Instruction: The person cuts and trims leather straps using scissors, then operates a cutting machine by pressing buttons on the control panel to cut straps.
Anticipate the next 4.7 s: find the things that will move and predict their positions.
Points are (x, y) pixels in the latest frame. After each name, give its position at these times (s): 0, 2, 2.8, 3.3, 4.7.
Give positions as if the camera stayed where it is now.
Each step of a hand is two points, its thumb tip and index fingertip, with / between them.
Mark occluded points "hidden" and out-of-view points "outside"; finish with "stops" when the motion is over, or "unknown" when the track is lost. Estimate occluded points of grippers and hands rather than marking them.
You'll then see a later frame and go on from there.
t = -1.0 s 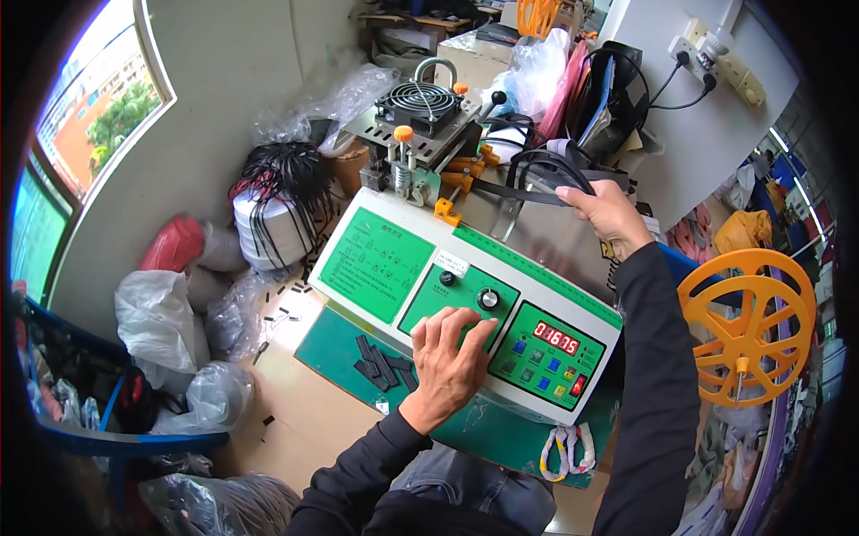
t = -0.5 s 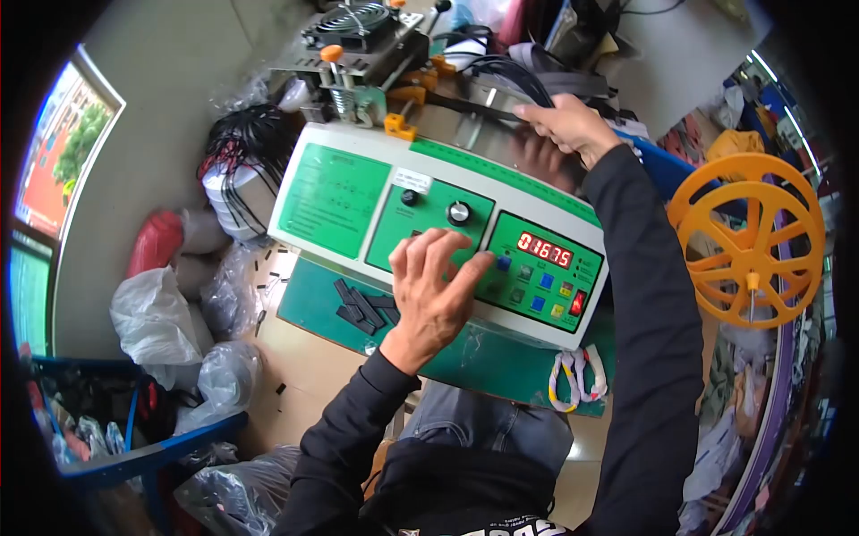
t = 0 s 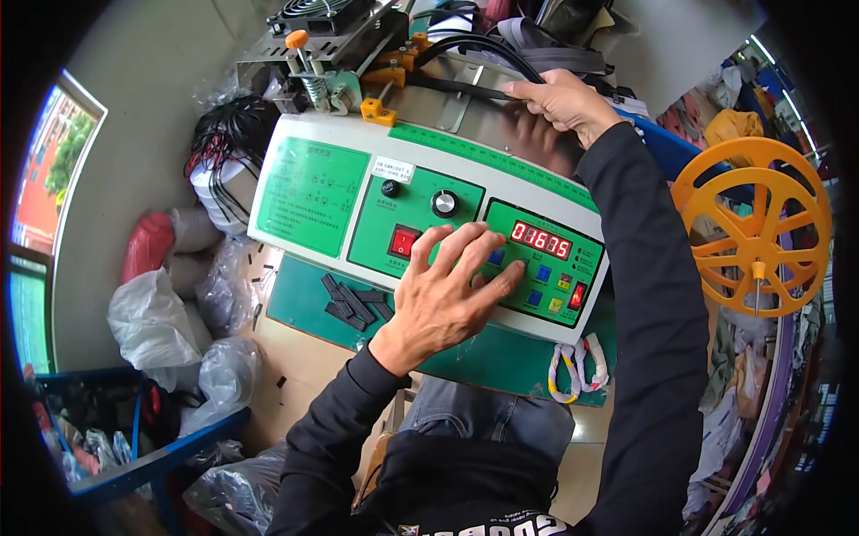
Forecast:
bunch of black leather straps: (515, 60) (494, 54) (618, 66) (782, 303) (672, 376)
single black leather strap: (456, 87) (499, 82) (520, 97) stops
left hand: (496, 286)/(515, 262) (492, 298)/(501, 277) (497, 311)/(523, 280) (533, 340)/(559, 304) (535, 321)/(564, 282)
right hand: (508, 87)/(527, 104) (497, 84)/(519, 106) (620, 84)/(624, 107) (768, 307)/(752, 300) (663, 396)/(654, 382)

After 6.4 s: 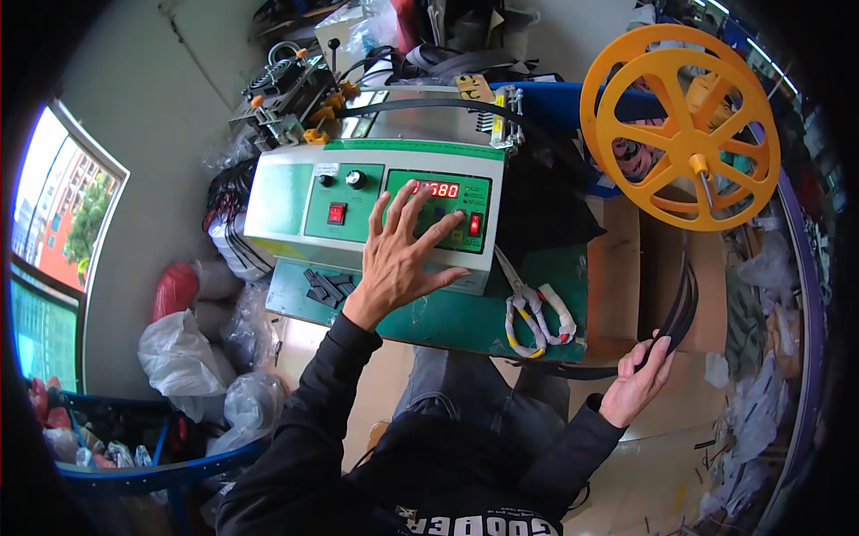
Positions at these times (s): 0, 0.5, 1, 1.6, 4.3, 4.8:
bunch of black leather straps: (675, 326) (658, 319) (650, 312) (646, 313) hidden hidden
right hand: (669, 342)/(656, 330) (659, 338)/(645, 328) (653, 335)/(636, 326) (650, 332)/(634, 329) unknown

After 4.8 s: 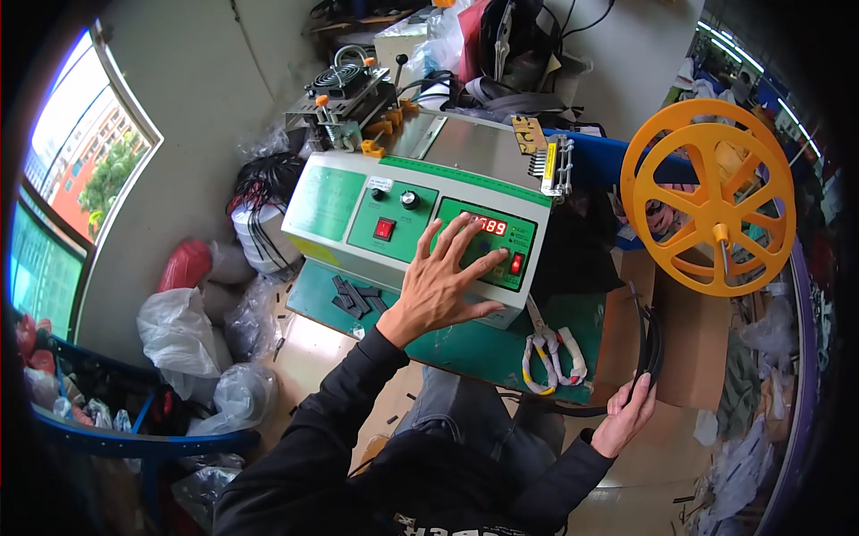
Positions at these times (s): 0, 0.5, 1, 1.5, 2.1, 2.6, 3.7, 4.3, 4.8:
bunch of black leather straps: hidden hidden (650, 365) (638, 360) (606, 348) (496, 93) (487, 99) (485, 102) (475, 99)

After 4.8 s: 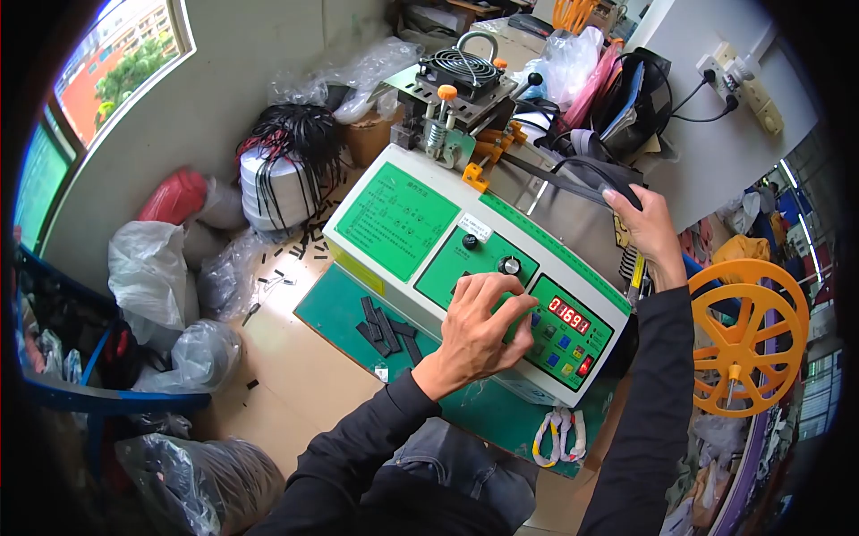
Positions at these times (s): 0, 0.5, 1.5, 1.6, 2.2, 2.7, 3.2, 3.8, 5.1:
bunch of black leather straps: (611, 177) (588, 170) (591, 175) (586, 173) (579, 166) (570, 170) (567, 170) (569, 170) (702, 484)
single black leather strap: (544, 174) (532, 171) (537, 175) (539, 177) (550, 179) (551, 177) (549, 176) (553, 177) (584, 240)
left hand: (522, 317)/(530, 302) (518, 334)/(544, 315) (527, 342)/(548, 325) (527, 342)/(546, 324) (526, 345)/(536, 332) (526, 347)/(540, 332) (526, 346)/(542, 332) (526, 347)/(542, 331) (538, 385)/(570, 376)
right hand: (610, 197)/(614, 207) (584, 186)/(584, 199) (579, 192)/(590, 215) (578, 190)/(584, 212) (571, 188)/(577, 211) (571, 184)/(580, 211) (568, 183)/(577, 210) (571, 182)/(578, 208) (692, 486)/(676, 484)

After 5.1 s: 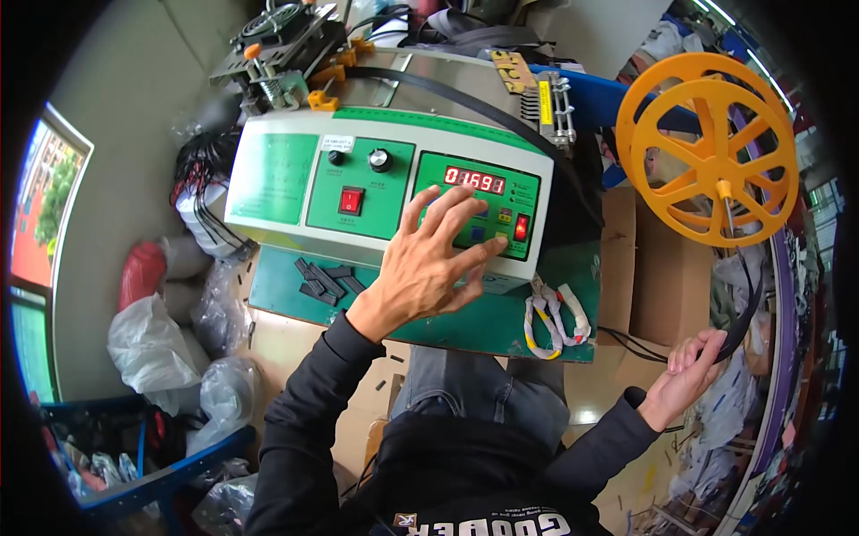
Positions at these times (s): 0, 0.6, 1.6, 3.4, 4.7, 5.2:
bunch of black leather straps: (735, 332) (726, 407) hidden (662, 199) (697, 361) (693, 357)
left hand: (470, 269)/(501, 245) (506, 280)/(511, 220) unknown
right hand: (724, 338)/(703, 340) (719, 406)/(700, 405) unknown

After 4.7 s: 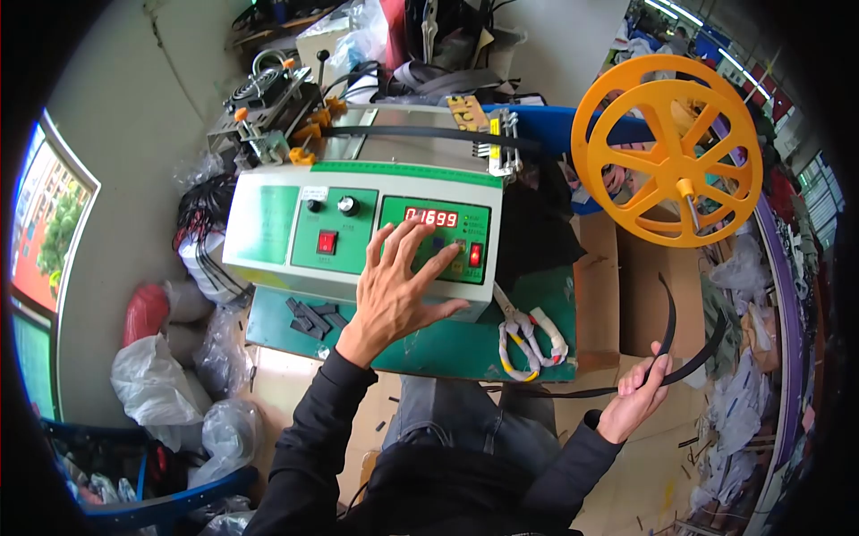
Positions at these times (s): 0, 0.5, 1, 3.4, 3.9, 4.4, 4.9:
bunch of black leather straps: (674, 359) (668, 356) (663, 354) (652, 347) (655, 350) (657, 353) (711, 147)
right hand: (666, 360)/(655, 346) (663, 358)/(651, 343) (658, 357)/(646, 341) (643, 351)/(628, 336) unknown

